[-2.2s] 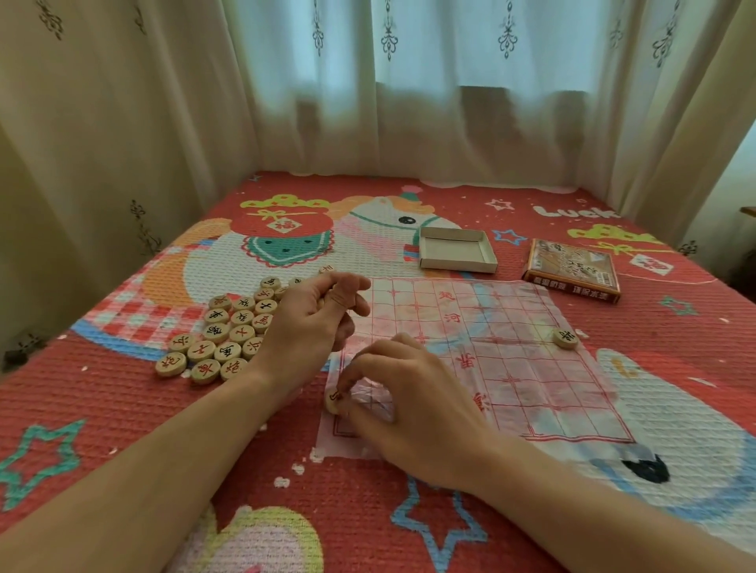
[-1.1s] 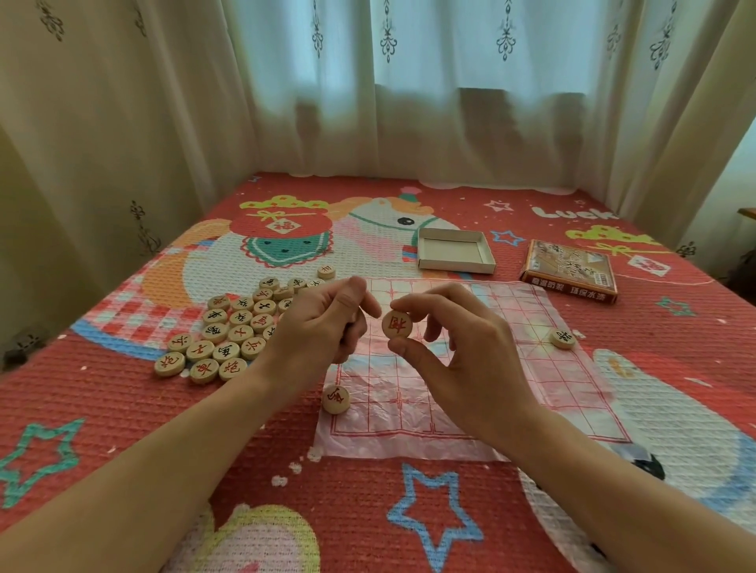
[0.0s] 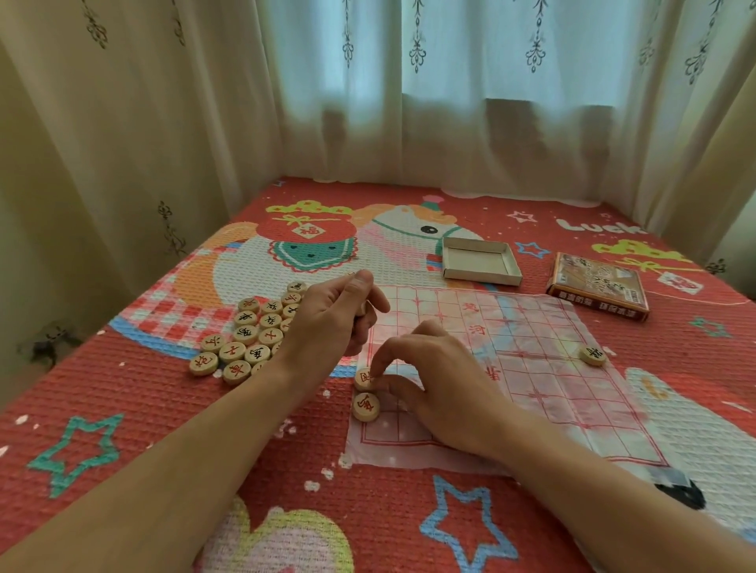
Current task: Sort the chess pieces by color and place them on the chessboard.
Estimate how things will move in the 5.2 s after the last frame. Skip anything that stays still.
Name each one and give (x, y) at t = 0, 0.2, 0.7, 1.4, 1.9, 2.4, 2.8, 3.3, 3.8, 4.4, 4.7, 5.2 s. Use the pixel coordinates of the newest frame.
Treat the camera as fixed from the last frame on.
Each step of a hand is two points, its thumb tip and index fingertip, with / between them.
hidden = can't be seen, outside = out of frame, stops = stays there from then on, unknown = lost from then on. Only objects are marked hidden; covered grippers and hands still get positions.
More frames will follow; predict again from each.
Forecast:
black advisor chess piece: hidden (364, 305) (406, 333) (429, 327) (458, 334) (589, 357) (615, 375) (613, 375) hidden hidden hidden (614, 375)
black elephant chess piece: hidden hidden hidden hidden hidden hidden (475, 339) (484, 329) (484, 335) (495, 348) (539, 348) (633, 389)
left hand: (365, 271)/(384, 310) (363, 296)/(389, 315) (423, 330)/(420, 346) (378, 277)/(404, 324) (379, 325)/(403, 318) (470, 319)/(495, 314) (462, 333)/(491, 316) (470, 321)/(477, 329) (468, 318)/(475, 333) (483, 330)/(488, 347) (441, 307)/(466, 323) (448, 372)/(483, 367)
right hand: (376, 376)/(368, 368) (384, 363)/(382, 350) (399, 352)/(406, 313) (419, 345)/(425, 306) (450, 345)/(451, 318) (574, 358)/(586, 347) (596, 379)/(618, 362) (596, 375)/(617, 358) (517, 368)/(537, 324) (481, 363)/(493, 327) (523, 366)/(535, 334) (607, 389)/(630, 381)

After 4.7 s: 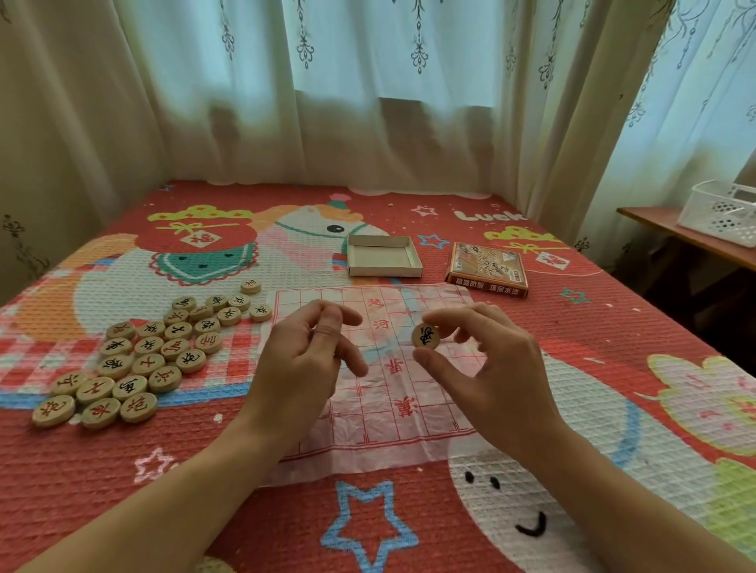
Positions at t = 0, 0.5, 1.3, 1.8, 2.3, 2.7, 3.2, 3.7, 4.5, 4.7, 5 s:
black elephant chess piece: (425, 337) (512, 361) (510, 369) stops
red soldier chess piece: hidden hidden (361, 350) (380, 360) (387, 360) (362, 384) stops
left hand: (332, 308)/(359, 321) (340, 374)/(372, 364) (360, 348)/(376, 308) (378, 357)/(380, 306) (329, 302)/(352, 282) (251, 270)/(302, 269) (300, 309)/(320, 301) (307, 330)/(319, 316) (221, 319)/(221, 309) (216, 321)/(218, 313) (221, 325)/(229, 319)
right hand: (415, 355)/(424, 324) (493, 364)/(510, 353) (460, 370)/(471, 332) (379, 382)/(386, 332) (383, 372)/(388, 338) (350, 386)/(354, 371) (350, 350)/(353, 296) (363, 339)/(364, 279) (362, 339)/(356, 299) (369, 335)/(361, 315) (374, 330)/(365, 313)

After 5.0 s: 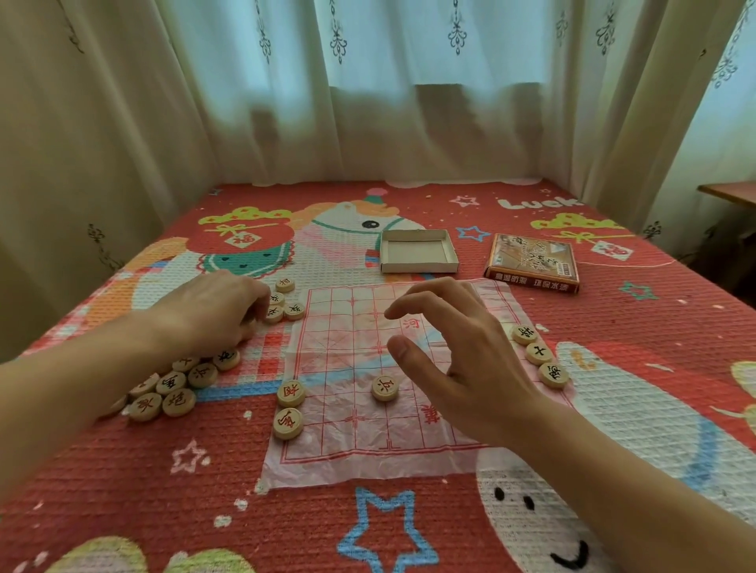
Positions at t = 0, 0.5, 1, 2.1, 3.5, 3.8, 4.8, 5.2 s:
red elephant chess piece: hidden hidden hidden hidden (368, 337) (384, 335) (328, 329) (307, 316)
left hand: (255, 323)/(261, 318) (280, 312)/(291, 306) (275, 326)/(292, 314) (288, 268)/(299, 263) (364, 342)/(373, 323) (350, 340)/(361, 320) (255, 293)/(269, 282) (244, 291)/(257, 278)
right hand: (394, 333)/(388, 313) (398, 328)/(391, 314) (401, 320)/(392, 295) (416, 308)/(403, 288) (362, 358)/(360, 317) (382, 354)/(384, 319) (320, 328)/(327, 324) (303, 311)/(306, 308)

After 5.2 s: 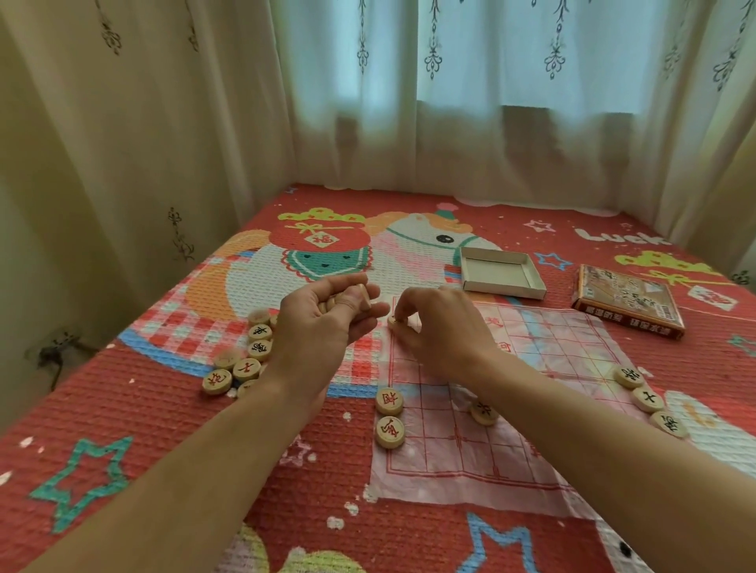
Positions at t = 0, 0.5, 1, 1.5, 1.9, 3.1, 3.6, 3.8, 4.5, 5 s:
black soldier chess piece: hidden hidden (424, 343) (446, 348) (449, 346) (557, 372) stops
black soldier chess piece: hidden hidden hidden hidden hidden hidden hidden (463, 351) (477, 357) (484, 356)
left hand: (355, 292)/(366, 281) (368, 292)/(374, 295) (426, 336)/(438, 325) (426, 336)/(433, 319) (394, 307)/(405, 309) (456, 328)/(466, 330) (457, 340)/(464, 322) (466, 346)/(475, 323) (462, 348)/(467, 330) (431, 325)/(446, 320)
right hand: (393, 318)/(396, 315) (409, 325)/(413, 304) (423, 366)/(421, 321) (440, 365)/(447, 336) (443, 362)/(450, 334) (544, 372)/(544, 351) (495, 367)/(496, 326) (449, 381)/(446, 324) (467, 375)/(474, 343) (478, 372)/(483, 345)

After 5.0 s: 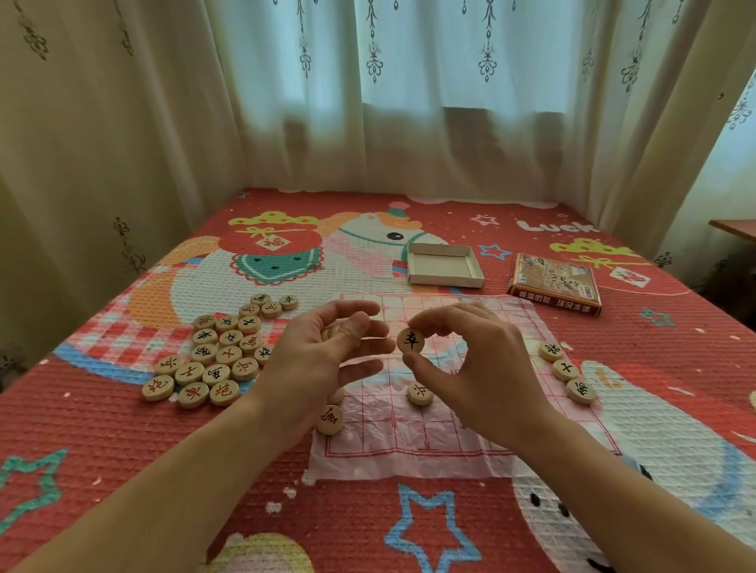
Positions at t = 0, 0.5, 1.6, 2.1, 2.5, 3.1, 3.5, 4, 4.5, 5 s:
black soldier chess piece: (410, 341) (446, 316) (466, 321) stops
black soldier chess piece: hidden hidden (370, 321) (383, 333) (393, 341) (478, 359) (497, 387) (499, 394) stops
black cannon chess piece: hidden hidden hidden hidden hidden hidden (395, 361) (400, 358) (407, 362) (422, 363)
left hand: (363, 317)/(379, 311) (348, 333)/(368, 311) (366, 323)/(383, 326) (386, 331)/(396, 340) (372, 334)/(404, 339) (404, 347)/(413, 354) (393, 359)/(420, 342) (394, 356)/(407, 321) (402, 357)/(421, 331) (388, 326)/(414, 315)
right hand: (409, 357)/(412, 332) (439, 321)/(442, 309) (433, 318)/(429, 300) (385, 350)/(387, 307) (391, 357)/(395, 324) (472, 380)/(472, 343) (490, 400)/(491, 376) (484, 394)/(479, 360) (401, 382)/(402, 341) (415, 382)/(418, 349)

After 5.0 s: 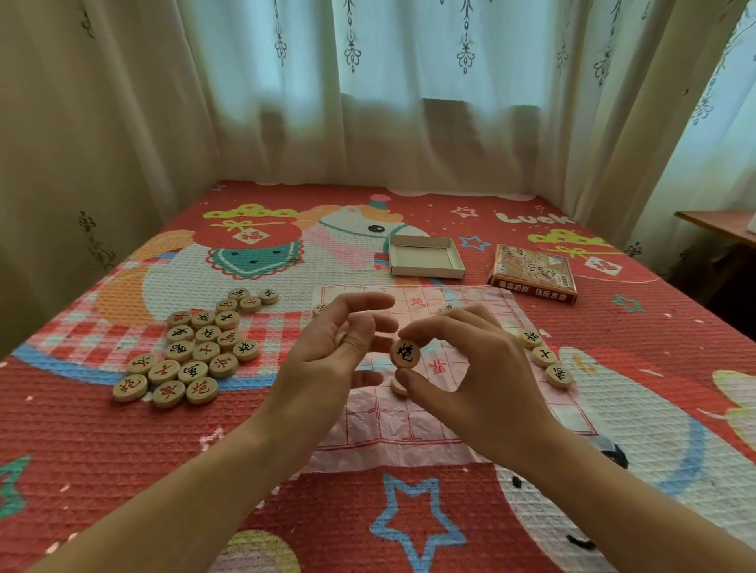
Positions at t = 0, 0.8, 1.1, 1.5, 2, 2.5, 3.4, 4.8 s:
black cannon chess piece: (405, 353) (527, 396) (524, 402) (526, 405) hidden hidden hidden hidden
red general chess piece: hidden hidden (393, 344) (416, 348) (413, 346) (389, 328) (317, 345) (330, 341)
left hand: (370, 316)/(396, 306) (394, 343)/(402, 338) (410, 345)/(401, 333) (406, 357)/(427, 339) (409, 357)/(420, 334) (362, 322)/(378, 318) (263, 281)/(282, 279) (254, 295)/(260, 292)
right hand: (398, 372)/(401, 340) (519, 412)/(511, 386) (514, 413)/(510, 391) (494, 404)/(488, 366) (415, 368)/(422, 330) (384, 345)/(392, 320) (310, 342)/(315, 321) (431, 328)/(414, 320)

